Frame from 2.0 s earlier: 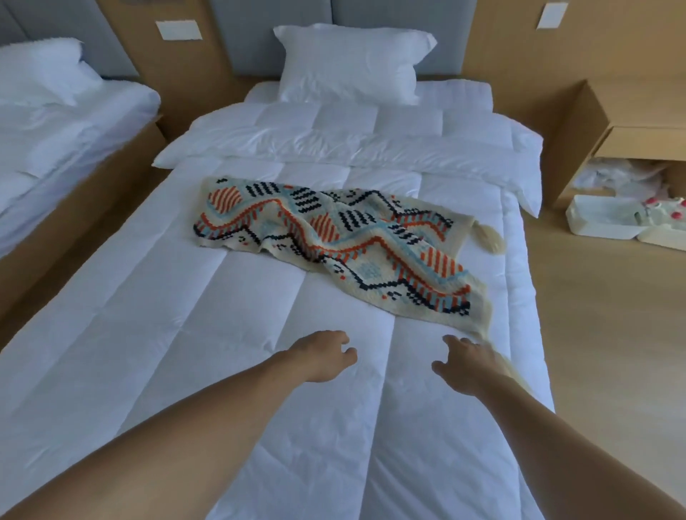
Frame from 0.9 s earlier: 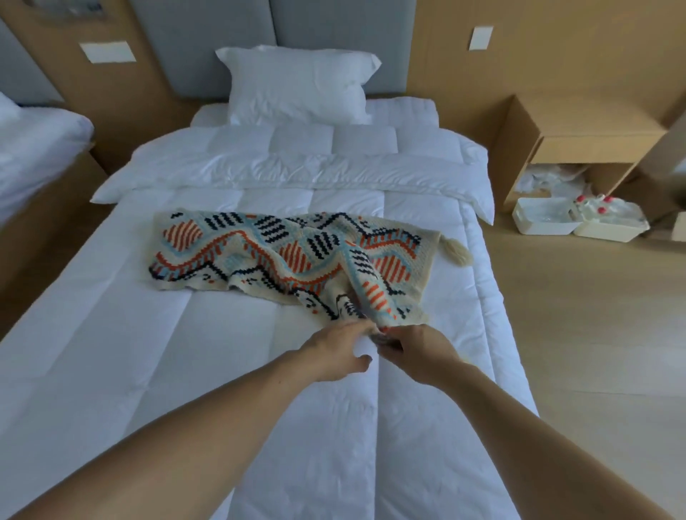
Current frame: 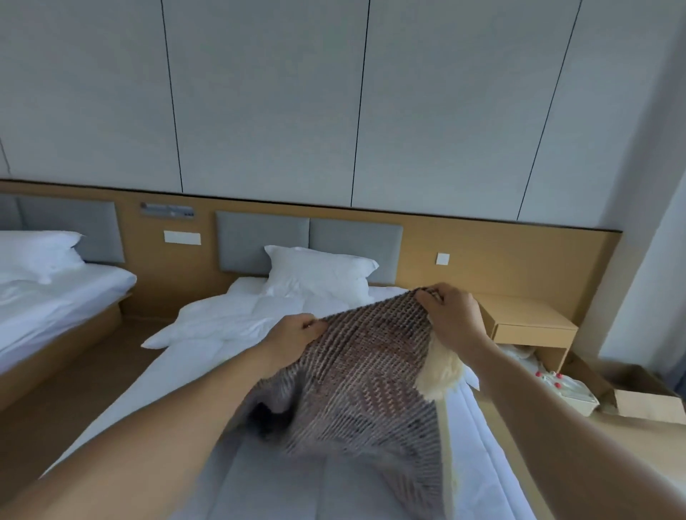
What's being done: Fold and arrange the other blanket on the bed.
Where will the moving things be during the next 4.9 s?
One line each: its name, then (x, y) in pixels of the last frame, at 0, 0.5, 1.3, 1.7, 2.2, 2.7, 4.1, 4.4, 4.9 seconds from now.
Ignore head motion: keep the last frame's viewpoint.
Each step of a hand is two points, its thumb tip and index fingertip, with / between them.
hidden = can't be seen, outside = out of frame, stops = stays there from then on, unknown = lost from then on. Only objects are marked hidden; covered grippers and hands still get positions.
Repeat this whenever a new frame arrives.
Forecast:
patterned knit blanket with tassels: (359, 391) (346, 408) (377, 404) (361, 383) (359, 400) (395, 398) (371, 406) (385, 391) (362, 419)
left hand: (327, 321)/(322, 340) (392, 285)/(379, 306) (342, 352)/(335, 363) (353, 270)/(352, 281) (374, 325)/(364, 327) (336, 351)/(329, 360) (374, 314)/(368, 331) (349, 334)/(348, 354) (408, 287)/(398, 307)
right hand: (421, 289)/(421, 298) (377, 291)/(382, 283) (442, 236)/(439, 253) (441, 280)/(447, 282) (390, 287)/(391, 301) (459, 244)/(455, 262) (401, 278)/(398, 295) (451, 250)/(443, 265) (378, 316)/(383, 315)

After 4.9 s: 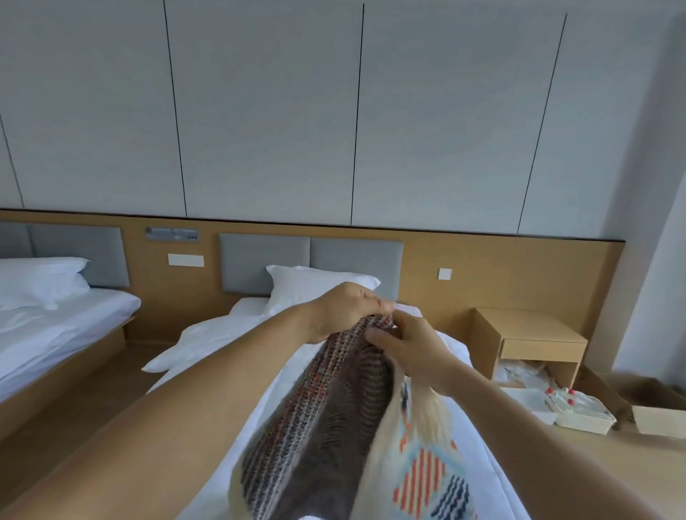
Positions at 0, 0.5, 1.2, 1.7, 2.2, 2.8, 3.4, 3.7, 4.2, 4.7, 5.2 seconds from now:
patterned knit blanket with tassels: (354, 440) (388, 406) (366, 425) (371, 422) (382, 436) (374, 469) (346, 409) (332, 381) (329, 371) (317, 373) (326, 383)
left hand: (393, 301)/(385, 322) (345, 324)/(345, 342) (385, 312)/(374, 329) (362, 329)/(365, 335) (359, 323)/(351, 336) (374, 375)/(371, 380) (338, 290)/(353, 295) (315, 246)/(316, 255) (314, 212)/(323, 216) (307, 199)/(317, 204) (249, 218)/(258, 226)
right hand: (365, 332)/(370, 331) (414, 295)/(410, 296) (375, 329)/(376, 334) (369, 333)/(383, 345) (385, 330)/(390, 329) (379, 355)/(369, 344) (345, 338)/(327, 291) (336, 293)/(356, 293) (391, 316)/(398, 301) (315, 357)/(337, 354) (374, 346)/(393, 370)

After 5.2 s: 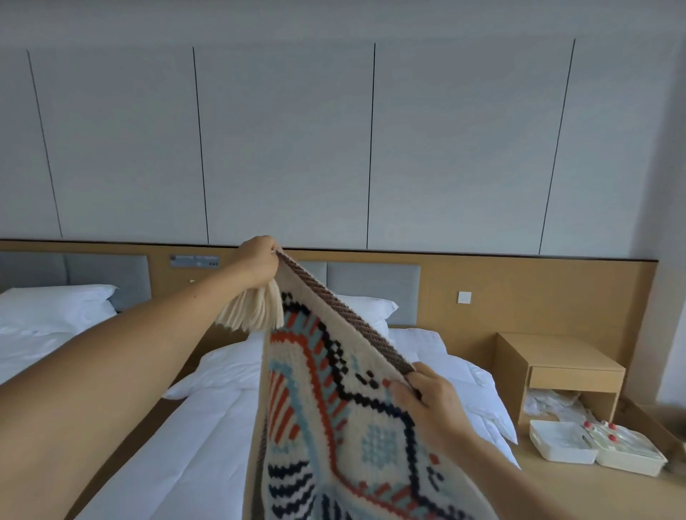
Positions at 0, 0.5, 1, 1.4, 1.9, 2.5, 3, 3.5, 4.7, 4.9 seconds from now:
patterned knit blanket with tassels: (343, 418) (344, 424) (388, 410) (376, 414) (363, 411) (364, 432) (366, 414) (340, 402) (411, 452) (406, 460)
left hand: (267, 250)/(276, 257) (252, 276)/(263, 281) (241, 295)/(251, 302) (237, 338)/(242, 346) (268, 321)/(276, 340) (349, 313)/(352, 302) (337, 298)/(331, 302) (309, 287)/(298, 292) (381, 358)/(379, 363) (379, 353)/(375, 363)
right hand: (392, 379)/(412, 406) (398, 384)/(405, 387) (413, 302)/(418, 310) (380, 292)/(390, 289) (402, 298)/(400, 313) (345, 326)/(359, 343) (392, 358)/(400, 359) (421, 357)/(430, 365) (388, 367)/(396, 368) (368, 375)/(373, 358)

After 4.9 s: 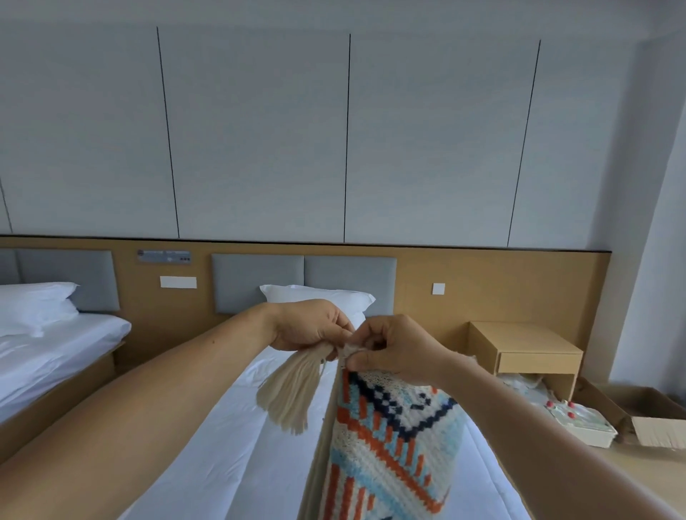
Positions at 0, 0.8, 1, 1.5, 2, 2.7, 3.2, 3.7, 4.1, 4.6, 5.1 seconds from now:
patterned knit blanket with tassels: (384, 445) (359, 433) (344, 427) (295, 397) (356, 361) (612, 367) outside outside outside outside outside
left hand: (357, 343)/(354, 354) (321, 350)/(325, 339) (303, 326)/(309, 317) (243, 274)/(257, 279) (320, 240)/(333, 242) (517, 190)/(532, 190) (357, 362)/(370, 364) outside outside outside outside
right hand: (346, 365)/(351, 348) (365, 385)/(384, 370) (399, 390)/(424, 376) (361, 339)/(387, 342) (432, 299)/(450, 300) outside (388, 511)/(409, 470) outside outside outside outside

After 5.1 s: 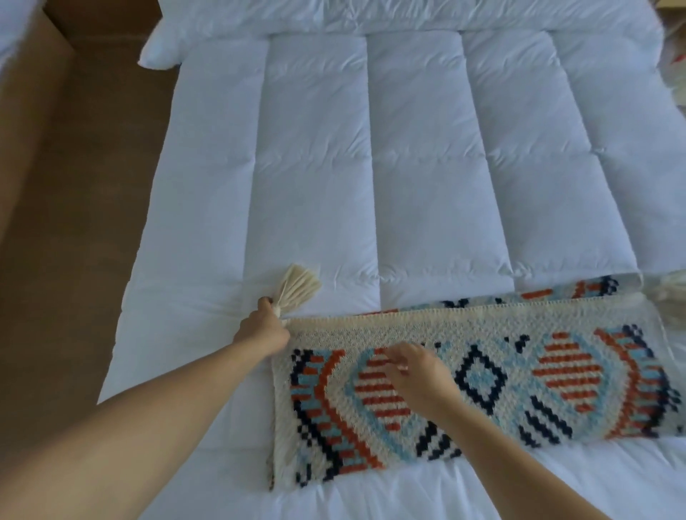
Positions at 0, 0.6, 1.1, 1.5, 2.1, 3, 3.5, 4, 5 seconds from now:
patterned knit blanket with tassels: (477, 377) (491, 381) (501, 378) (500, 377) (499, 378) (485, 369) (488, 372) (532, 371) (532, 377)
left hand: (283, 333)/(269, 303) (439, 319)/(434, 306) (446, 319)/(438, 323) (439, 324)/(433, 323) (447, 323)/(441, 329) (423, 311)/(410, 303) (471, 323)/(448, 305) (601, 307)/(589, 296) (584, 310)/(564, 300)
right hand: (387, 360)/(383, 355) (520, 305)/(509, 304) (527, 325)/(545, 327) (538, 327)/(544, 324) (544, 338)/(551, 333) (528, 277)/(521, 279) (570, 289)/(571, 285) (637, 301)/(632, 303) (635, 317)/(632, 316)

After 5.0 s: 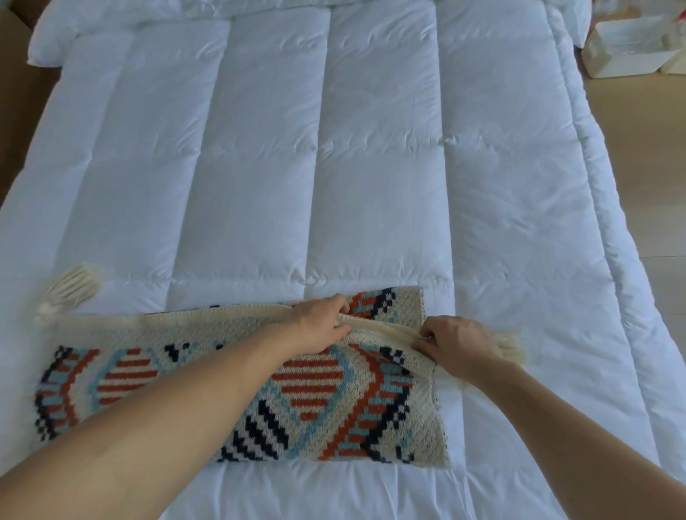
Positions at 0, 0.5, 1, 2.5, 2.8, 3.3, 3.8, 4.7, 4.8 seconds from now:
patterned knit blanket with tassels: (257, 395) (254, 399) (251, 399) (287, 390) (286, 390) (290, 396) stops
left hand: (352, 325)/(345, 312) (340, 316)/(329, 326) (338, 321)/(326, 331) (414, 280)/(398, 290) (411, 283)/(397, 288) (412, 289)/(397, 294) (416, 283)/(404, 284) (427, 309)/(414, 285) (432, 308)/(411, 286)
right hand: (409, 336)/(421, 334) (426, 331)/(429, 324) (427, 338)/(425, 326) (424, 420)/(431, 438) (427, 448)/(444, 436) (416, 444)/(432, 447) (409, 447)/(423, 446) (437, 428)/(441, 468) (431, 433)/(431, 457)

